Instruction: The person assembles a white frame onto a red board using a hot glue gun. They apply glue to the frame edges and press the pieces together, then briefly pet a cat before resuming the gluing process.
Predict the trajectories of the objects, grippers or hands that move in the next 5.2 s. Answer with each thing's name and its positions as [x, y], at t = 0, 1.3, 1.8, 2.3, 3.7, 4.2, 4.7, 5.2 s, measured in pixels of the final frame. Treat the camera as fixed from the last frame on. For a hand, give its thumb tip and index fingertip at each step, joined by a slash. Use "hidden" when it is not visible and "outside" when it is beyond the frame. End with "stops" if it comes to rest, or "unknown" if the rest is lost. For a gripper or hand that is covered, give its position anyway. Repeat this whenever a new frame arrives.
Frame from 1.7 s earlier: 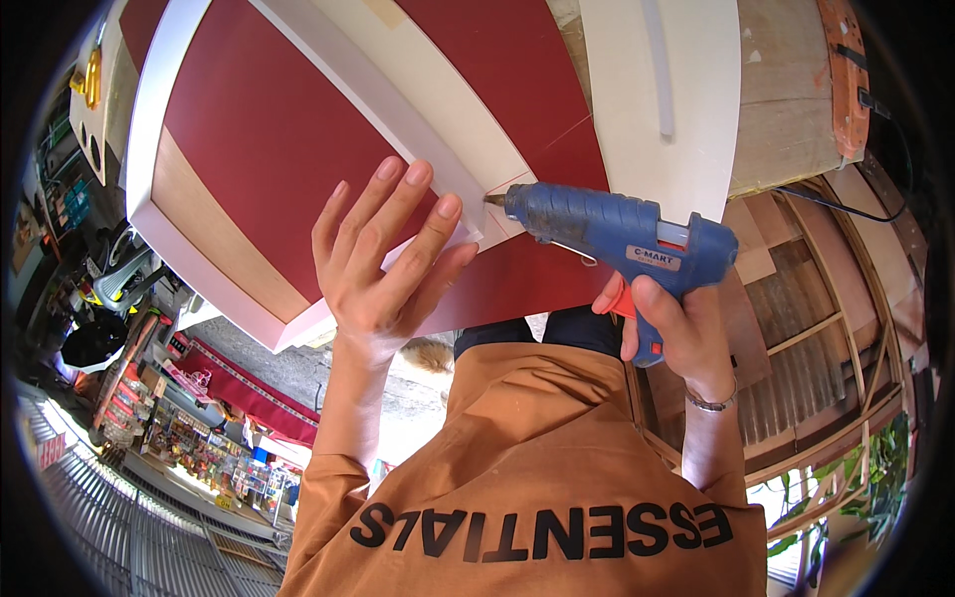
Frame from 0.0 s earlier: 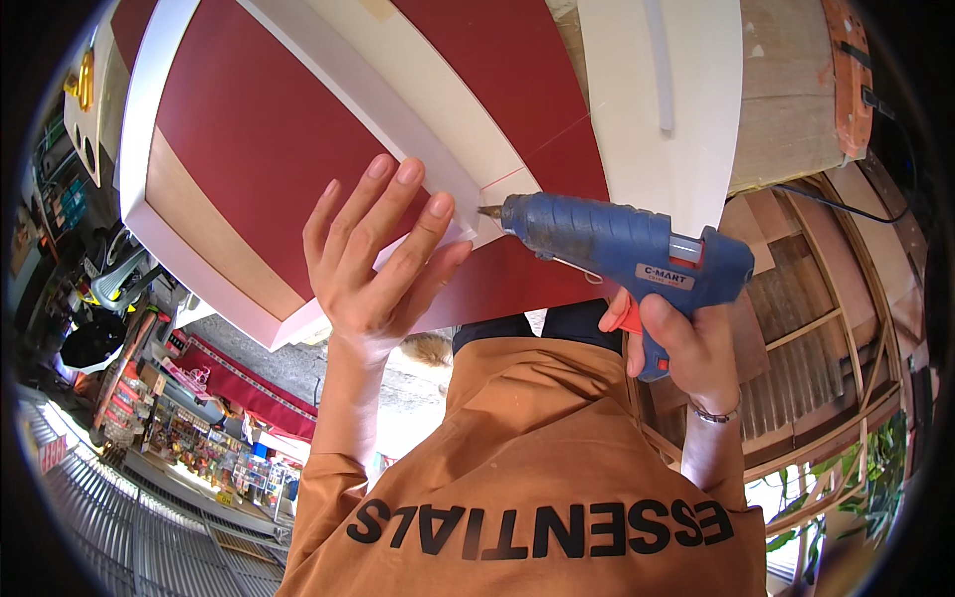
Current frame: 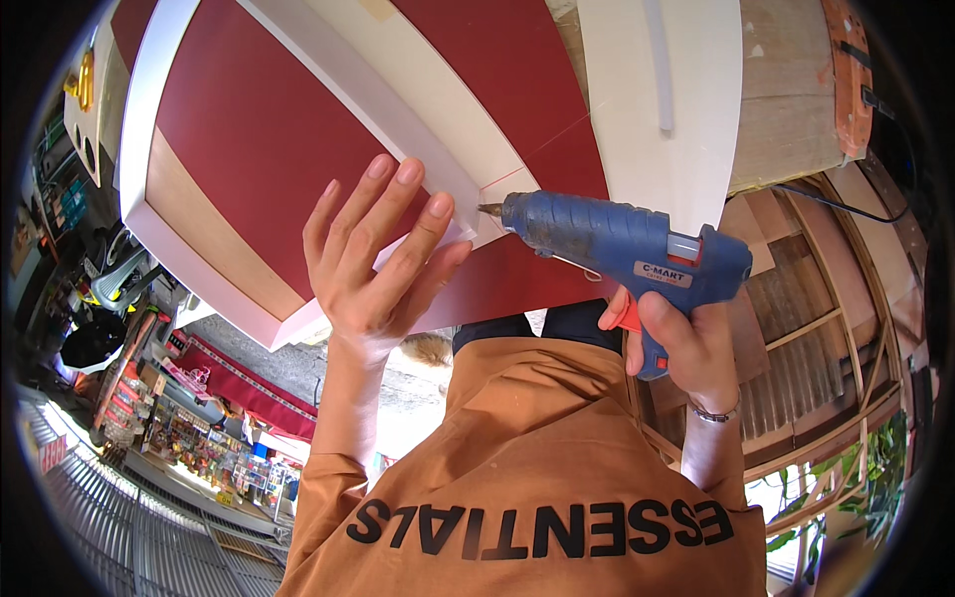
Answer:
blue hot glue gun: [633, 252] [636, 257] [623, 234] [639, 269] [622, 255] [847, 206] [801, 185] [806, 180]
right hand: [637, 296]/[622, 279] [639, 302]/[624, 285] [628, 273]/[612, 259] [639, 318]/[626, 294] [620, 300]/[617, 277] [828, 269]/[810, 216] [777, 230]/[751, 195] [779, 218]/[772, 189]

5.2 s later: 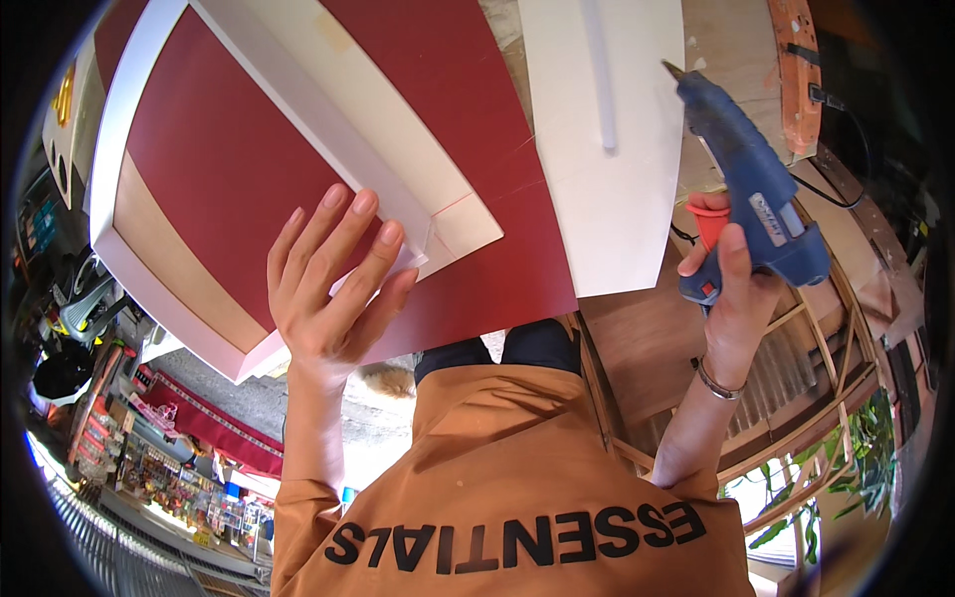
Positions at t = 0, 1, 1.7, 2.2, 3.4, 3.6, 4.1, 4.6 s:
blue hot glue gun: [752, 182] [746, 96] [739, 99] stops
translucent glue stick: [601, 69] [601, 69] outside hidden hidden hidden hidden hidden
left hand: [397, 268]/[396, 226] [404, 270]/[401, 230] [418, 263]/[416, 223] [417, 269]/[409, 230] [412, 269]/[400, 228] [412, 269]/[400, 228] unknown
right hand: [726, 221]/[719, 195] [757, 135]/[733, 163] unknown

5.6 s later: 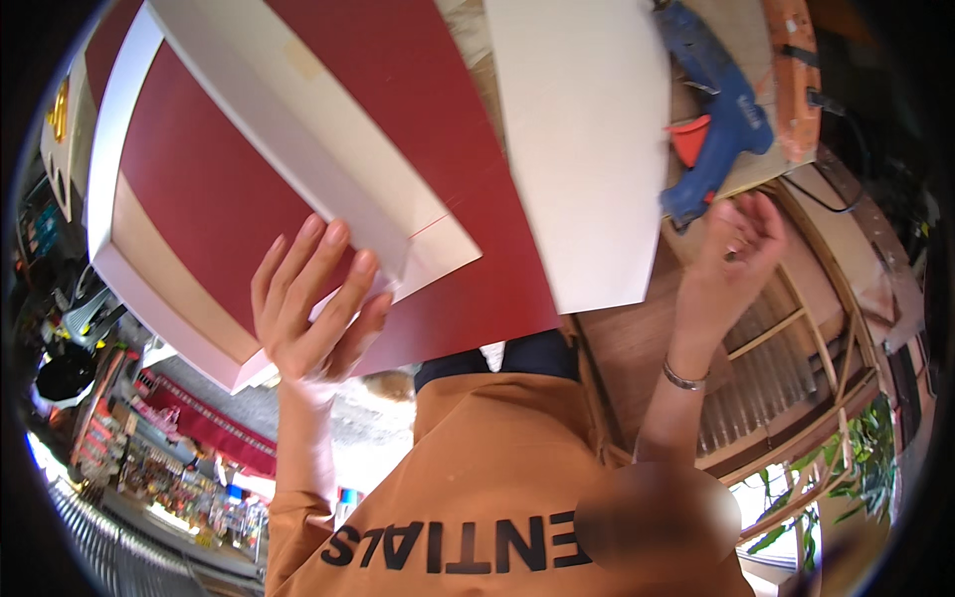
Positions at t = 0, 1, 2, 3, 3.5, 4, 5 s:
blue hot glue gun: [728, 99] [797, 142] [596, 279] [587, 275] [582, 273] [586, 272] [762, 226]
left hand: [383, 289]/[373, 254] [396, 289]/[384, 243] [404, 289]/[384, 225] [406, 290]/[383, 220] unknown
right hand: [718, 201]/[754, 195] [779, 197]/[786, 163] [614, 320]/[604, 296] [603, 316]/[593, 300] [599, 313]/[597, 305] [604, 315]/[590, 290] [758, 254]/[726, 229]

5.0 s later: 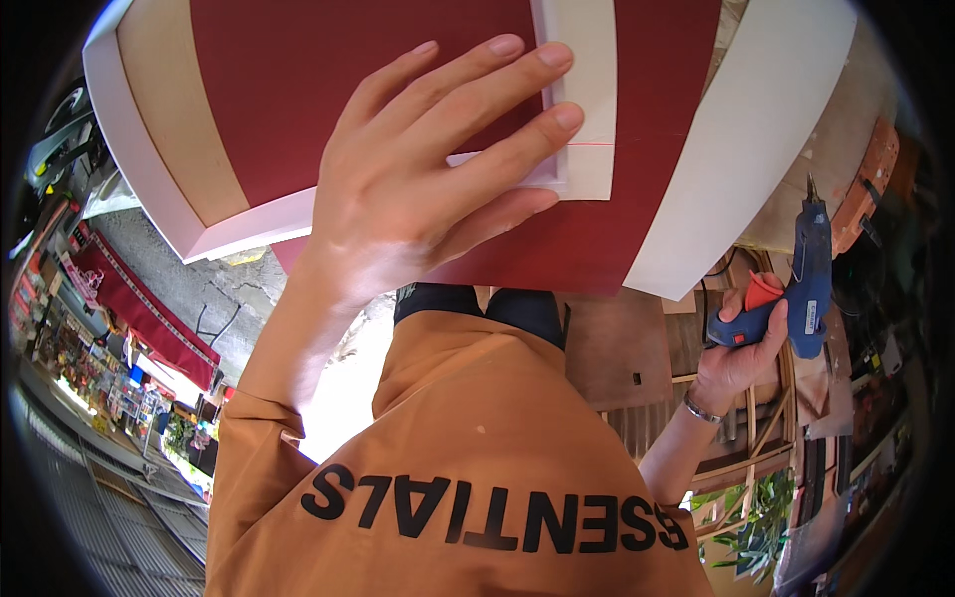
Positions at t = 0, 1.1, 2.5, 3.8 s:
blue hot glue gun: [807, 287] [805, 279] [689, 258] [724, 252]
left hand: [531, 198]/[566, 114] [522, 150]/[572, 110] [522, 183]/[563, 113] [522, 184]/[563, 115]
right hand: [785, 304]/[765, 274] [785, 299]/[762, 264] [665, 296]/[668, 250] [708, 288]/[688, 254]

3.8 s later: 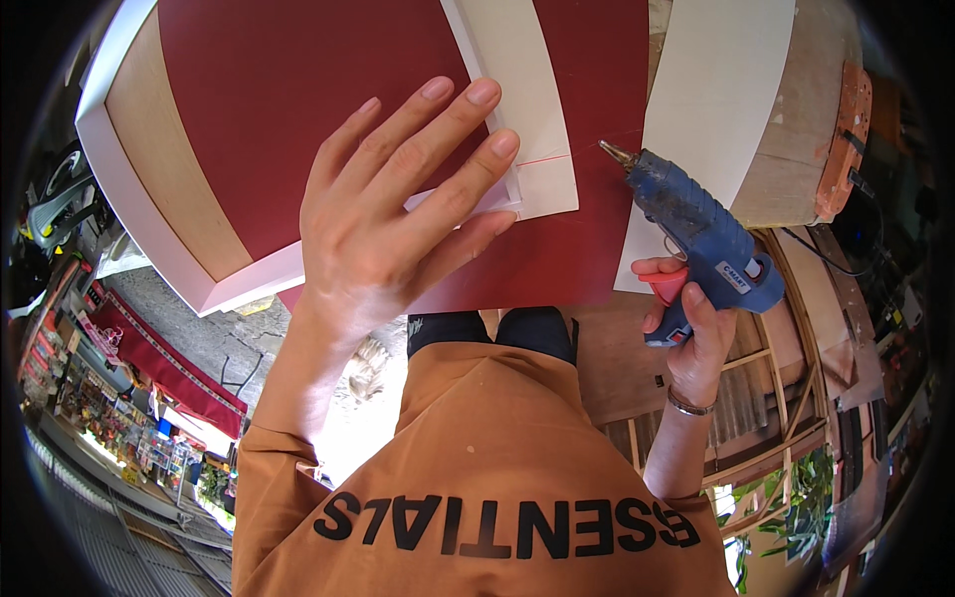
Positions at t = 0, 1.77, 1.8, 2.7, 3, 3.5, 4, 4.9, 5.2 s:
blue hot glue gun: [706, 239] [807, 259] [813, 257] [660, 272] [640, 265] [638, 260] [635, 258] stops
left hand: [487, 210]/[507, 139] [480, 211]/[491, 140] [480, 212]/[488, 140] [479, 230]/[462, 152] [486, 228]/[479, 151] [488, 228]/[481, 151] [491, 230]/[488, 152] [489, 229]/[488, 152] [488, 228]/[477, 146]
right hand: [694, 279]/[671, 248] [783, 272]/[794, 259] [787, 274]/[798, 259] [661, 314]/[649, 280] [641, 308]/[627, 283] [638, 304]/[625, 279] [644, 298]/[623, 276] [633, 300]/[628, 277] [629, 298]/[627, 274]

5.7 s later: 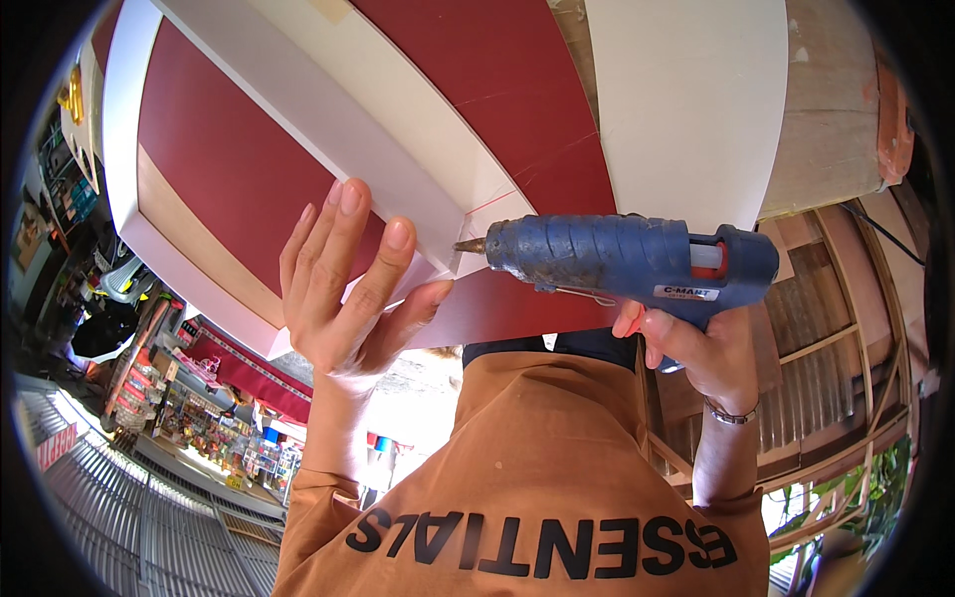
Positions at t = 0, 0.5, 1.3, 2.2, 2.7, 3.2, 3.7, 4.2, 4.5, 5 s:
blue hot glue gun: [637, 264] [638, 265] [634, 254] [634, 249] [634, 249] [633, 252] [668, 296] [818, 359] hidden [851, 97]
left hand: [453, 279]/[406, 215] [455, 279]/[409, 215] [456, 281]/[415, 217] [454, 281]/[412, 217] [455, 282]/[410, 219] [455, 280]/[407, 213] [451, 282]/[403, 221] [439, 268]/[391, 210] stops
right hand: [641, 314]/[636, 293] [645, 310]/[636, 280] [634, 307]/[636, 275] [633, 299]/[635, 270] [630, 304]/[636, 267] [629, 309]/[635, 276] [657, 351]/[667, 299] [828, 396]/[826, 352] unknown

